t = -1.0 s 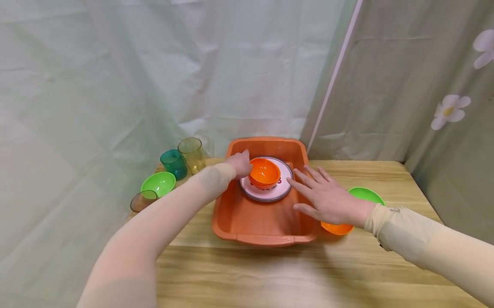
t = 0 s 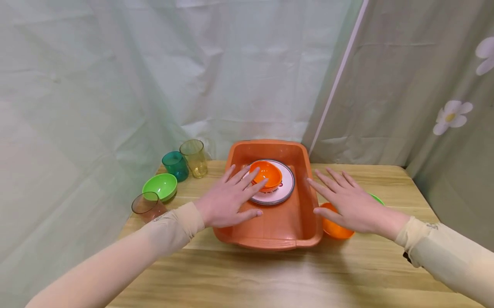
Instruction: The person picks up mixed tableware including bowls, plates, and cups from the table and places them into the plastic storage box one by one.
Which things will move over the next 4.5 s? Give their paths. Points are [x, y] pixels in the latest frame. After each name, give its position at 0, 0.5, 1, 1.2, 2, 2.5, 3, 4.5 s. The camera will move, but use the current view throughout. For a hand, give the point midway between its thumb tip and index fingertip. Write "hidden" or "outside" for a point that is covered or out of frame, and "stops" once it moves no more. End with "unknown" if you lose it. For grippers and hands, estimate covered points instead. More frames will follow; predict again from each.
green plastic bowl: [377, 199] [377, 199] [377, 199] [377, 199] [377, 199] [377, 199] [377, 199] [366, 209]
left hand: [256, 197] [254, 211] [256, 214] [260, 215] [292, 224] [316, 238] [323, 248] [343, 244]
right hand: [303, 197] [307, 205] [310, 204] [314, 203] [333, 196] [348, 191] [364, 191] [377, 209]

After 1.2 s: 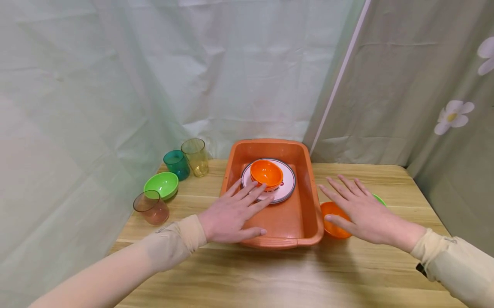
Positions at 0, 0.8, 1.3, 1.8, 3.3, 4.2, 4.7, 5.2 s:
green plastic bowl: [380, 200] [380, 200] [380, 200] [380, 200] [367, 208] stops
left hand: [261, 214] [293, 222] [317, 237] [324, 247] [344, 243] [345, 241] [343, 240] [340, 238]
right hand: [315, 202] [334, 195] [349, 190] [365, 190] [378, 208] [374, 210] unknown

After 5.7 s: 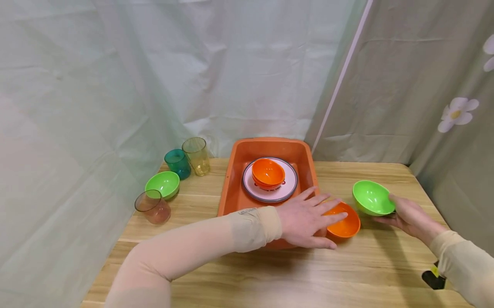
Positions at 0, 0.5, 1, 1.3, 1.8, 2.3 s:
green plastic bowl: [373, 198] [372, 190] [358, 184] [347, 180] [329, 179] hidden
left hand: [334, 231] [317, 220] [290, 207] [276, 200] [261, 196] unknown
right hand: [381, 196] [375, 188] [361, 179] [350, 175] [333, 173] unknown

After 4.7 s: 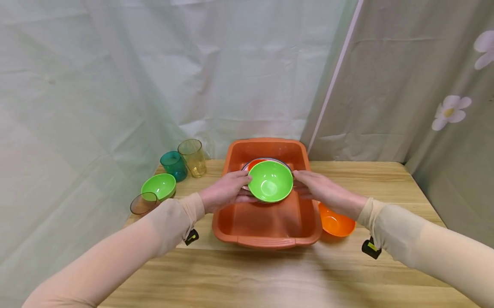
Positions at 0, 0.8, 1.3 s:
green plastic bowl: [270, 181] [258, 163] [259, 162]
left hand: [243, 176] [235, 161] [238, 162]
right hand: [283, 175] [285, 176] [281, 192]

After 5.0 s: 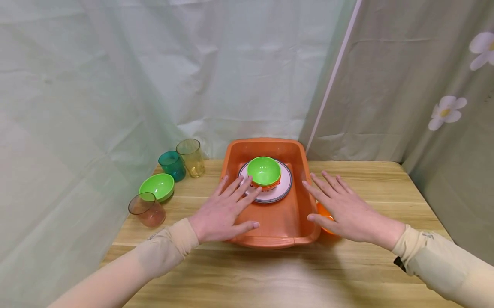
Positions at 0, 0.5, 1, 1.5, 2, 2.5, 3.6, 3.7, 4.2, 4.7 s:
left hand: [251, 206] [256, 212] [269, 226] [281, 238] [290, 254] [297, 263] unknown

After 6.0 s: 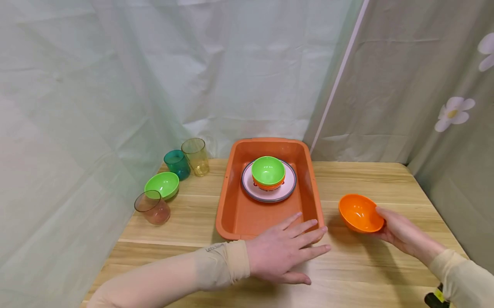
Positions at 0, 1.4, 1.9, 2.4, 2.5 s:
orange plastic bowl: [361, 214] [349, 190] [331, 185] [303, 182] [297, 182]
right hand: [367, 208] [353, 186] [333, 181] [306, 177] [302, 176]

